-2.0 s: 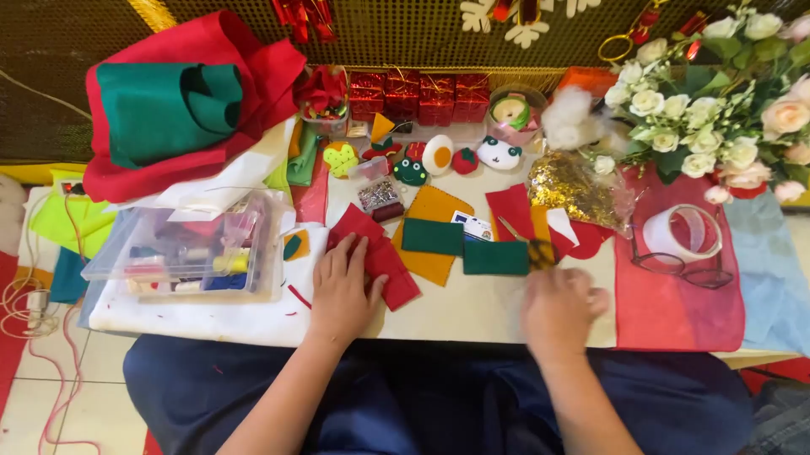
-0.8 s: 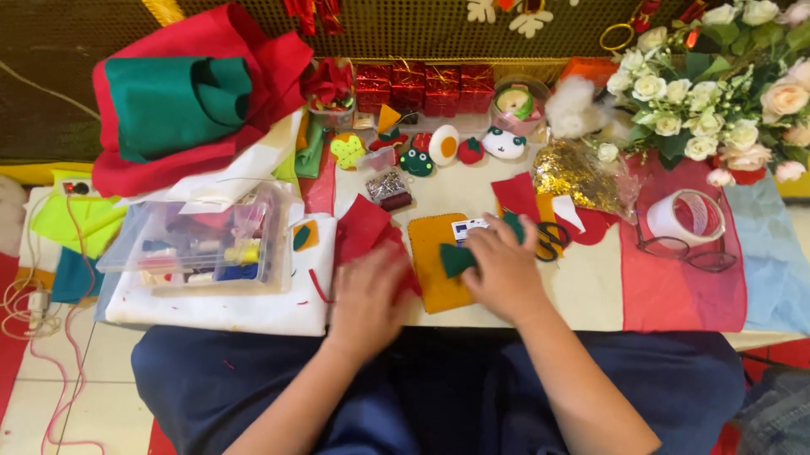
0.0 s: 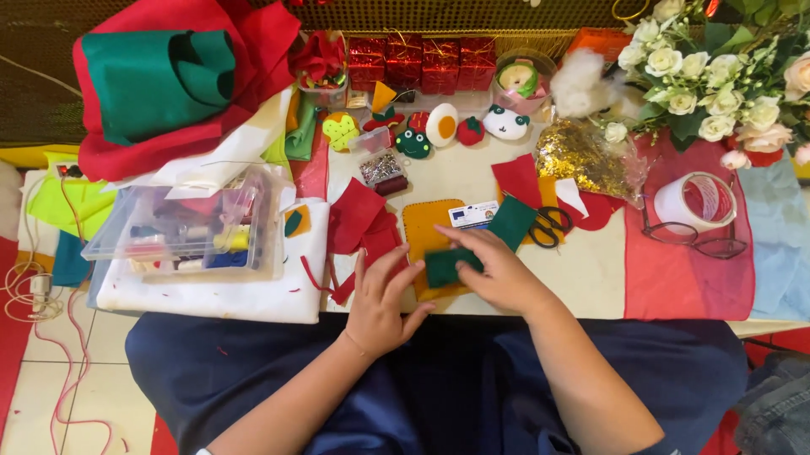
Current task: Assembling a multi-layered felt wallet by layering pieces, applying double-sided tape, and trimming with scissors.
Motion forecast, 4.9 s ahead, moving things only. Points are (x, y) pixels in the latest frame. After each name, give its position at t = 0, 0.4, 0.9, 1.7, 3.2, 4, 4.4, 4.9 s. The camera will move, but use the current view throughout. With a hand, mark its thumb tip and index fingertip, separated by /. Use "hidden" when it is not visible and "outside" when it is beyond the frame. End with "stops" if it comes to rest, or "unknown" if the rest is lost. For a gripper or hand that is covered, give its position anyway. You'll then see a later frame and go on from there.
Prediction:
green felt rectangle: (452, 267) (442, 254) (443, 251) (436, 241) (463, 268) (470, 279) (480, 284) (476, 284)
red felt rectangle: (383, 244) (387, 248) (389, 250) (445, 273) (471, 310) (482, 315) (476, 317) (473, 319)
left hand: (435, 304)/(419, 259) (425, 289)/(434, 269) (423, 286)/(432, 248) (446, 284)/(428, 266) (423, 274)/(457, 273) (452, 303)/(468, 295) (443, 304)/(460, 295) (443, 312)/(453, 306)
right hand: (457, 266)/(437, 227) (446, 244)/(447, 217) (465, 259)/(473, 249) (458, 299)/(457, 259) (483, 304)/(494, 299) (487, 312)/(508, 312) (501, 320)/(554, 287) (497, 349)/(549, 284)

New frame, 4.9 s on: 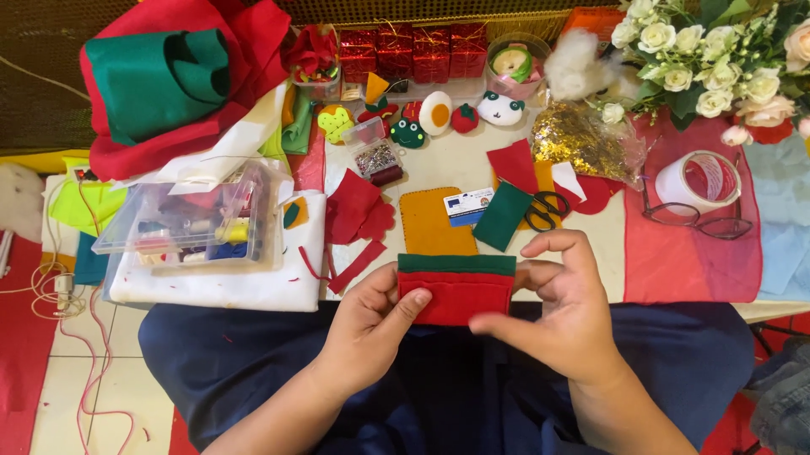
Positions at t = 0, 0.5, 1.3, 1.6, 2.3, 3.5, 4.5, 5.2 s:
green felt rectangle: (457, 264) (454, 262) (409, 224) (426, 225) (431, 234) (430, 240) (425, 232) (424, 231)
green felt rectangle: (502, 216) (502, 216) (510, 212) (456, 273) (440, 280) stops
red felt rectangle: (454, 298) (454, 295) (418, 254) (423, 244) (434, 251) (432, 256) (429, 250) (428, 248)
left hand: (424, 293)/(435, 287) (426, 292)/(440, 280) (395, 250)/(403, 236) (405, 259)/(415, 246) (374, 262)/(421, 248) (407, 280)/(422, 249) stops
right hand: (478, 327)/(528, 262) (485, 304)/(495, 248) (509, 222)/(528, 220) (480, 283)/(460, 290) (455, 304)/(437, 299) (473, 285)/(497, 244) (475, 288)/(498, 270) (472, 289)/(501, 267)

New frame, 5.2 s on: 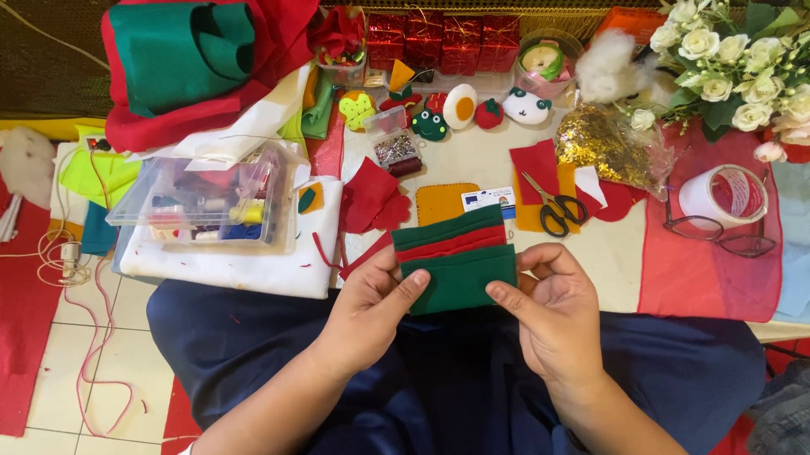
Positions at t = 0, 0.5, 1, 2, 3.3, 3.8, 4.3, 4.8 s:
green felt rectangle: (448, 226) (451, 228) (461, 240) (453, 209) (446, 210) (444, 210) (444, 210) (436, 212)
green felt rectangle: (459, 279) (460, 282) (462, 286) (453, 247) stops
red felt rectangle: (451, 244) (453, 247) (461, 256) (453, 221) (454, 222) (453, 222) (453, 222) (438, 227)
white and blue card: (489, 200) (489, 200) (489, 200) (489, 200) (489, 200) (488, 197) (491, 174) (488, 168)
left hand: (427, 273)/(443, 239) (428, 276)/(447, 247) (433, 278)/(441, 243) (408, 235)/(396, 199) (436, 263)/(453, 236) (433, 268)/(455, 242) (432, 267)/(453, 238) (452, 278)/(452, 235)
right hand: (493, 289)/(524, 268) (493, 287)/(516, 262) (479, 279)/(500, 280) (472, 241)/(487, 245) (464, 245)/(472, 247) (465, 247)/(469, 226) (464, 223)/(460, 208) (473, 230)/(451, 232)

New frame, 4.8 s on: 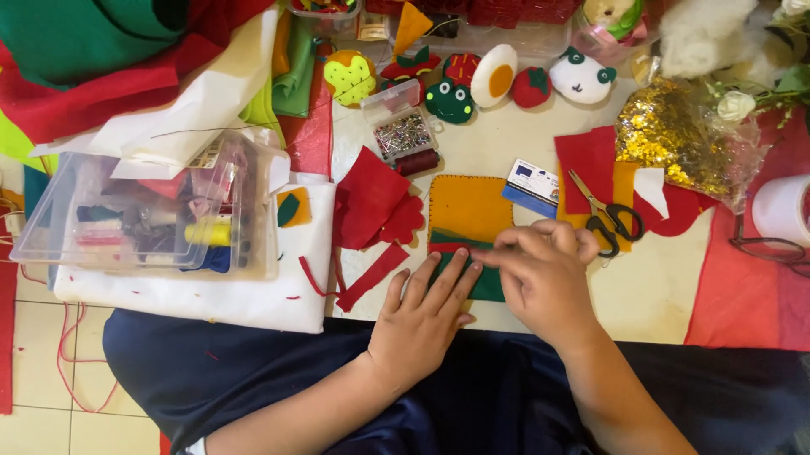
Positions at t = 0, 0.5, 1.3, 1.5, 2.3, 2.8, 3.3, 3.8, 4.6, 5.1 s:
green felt rectangle: (459, 239) (456, 237) (474, 237) (482, 244) (482, 244) (482, 244) (477, 263) (475, 256) stops
green felt rectangle: (483, 282) (480, 279) (477, 280) (476, 280) (596, 252) stops
red felt rectangle: (459, 250) (460, 248) (478, 248) (472, 248) (468, 265) (569, 222) stops
left hand: (473, 311)/(477, 263) (472, 310)/(477, 265) (456, 297)/(459, 247) (436, 270)/(436, 231) (436, 269)/(436, 232) (441, 282)/(413, 256) (438, 285)/(437, 266) (440, 266)/(438, 277) (433, 267)/(436, 273) (448, 278)/(438, 275)
right hand: (504, 256)/(476, 258) (500, 260)/(474, 234) (507, 258)/(501, 231) (491, 275)/(518, 261) (488, 274)/(510, 276) (500, 276)/(497, 248) (502, 273)/(492, 267) (496, 267)/(490, 266) (499, 265)/(492, 264) (504, 276)/(493, 267)

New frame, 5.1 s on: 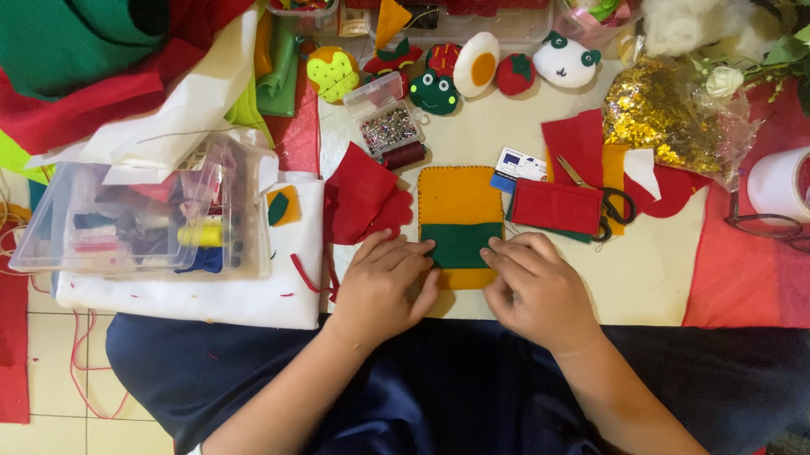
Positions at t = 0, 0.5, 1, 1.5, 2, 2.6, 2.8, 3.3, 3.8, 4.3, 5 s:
red felt rectangle: (556, 207) (556, 207) (594, 192) (587, 199) (601, 199) (468, 265) (466, 265) (467, 249) (468, 247) (469, 237) (469, 230)
left hand: (438, 268)/(429, 266) (430, 271)/(464, 237) (500, 359)/(481, 240) (500, 355)/(499, 249) (452, 254)/(459, 211) (437, 271)/(420, 223) (447, 280)/(417, 223) (441, 256)/(414, 233) (435, 260)/(409, 243) (435, 258)/(408, 241) (432, 255)/(420, 245)
right hand: (493, 263)/(481, 256) (488, 256)/(475, 232) (544, 239)/(533, 208) (565, 221)/(560, 199) (600, 211)/(595, 197) (491, 299)/(517, 254) (495, 273)/(528, 228) (494, 260)/(520, 252) (493, 266)/(516, 268) (494, 263)/(519, 269) (494, 259)/(492, 246)

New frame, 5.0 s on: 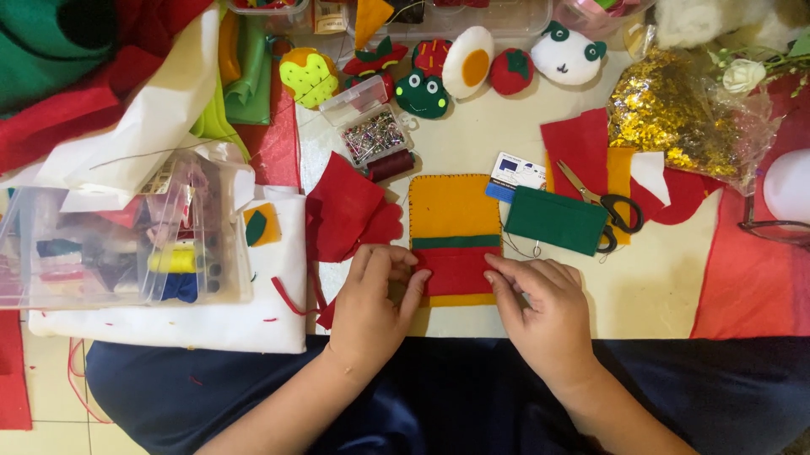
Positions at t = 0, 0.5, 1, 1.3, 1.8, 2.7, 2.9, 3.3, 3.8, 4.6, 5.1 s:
green felt rectangle: (554, 220) (554, 220) (554, 220) (557, 228) (576, 237) (462, 295) stops
red felt rectangle: (457, 270) (458, 282) (463, 304) (458, 322) stops
left hand: (423, 273)/(410, 262) (417, 276)/(432, 262) (441, 283)/(447, 268) (428, 287)/(449, 271) (420, 289)/(432, 265) (420, 303)/(404, 263) (421, 300)/(404, 267) (422, 300)/(403, 270) (419, 297)/(403, 276) (425, 293)/(411, 287) (418, 286)/(411, 284)
right hand: (490, 275)/(487, 262) (491, 280)/(481, 260) (487, 283)/(482, 275) (559, 235)/(577, 214) (579, 239)/(594, 230) (495, 296)/(527, 241) (495, 297)/(525, 243) (496, 300)/(525, 246) (496, 298)/(499, 278) stops

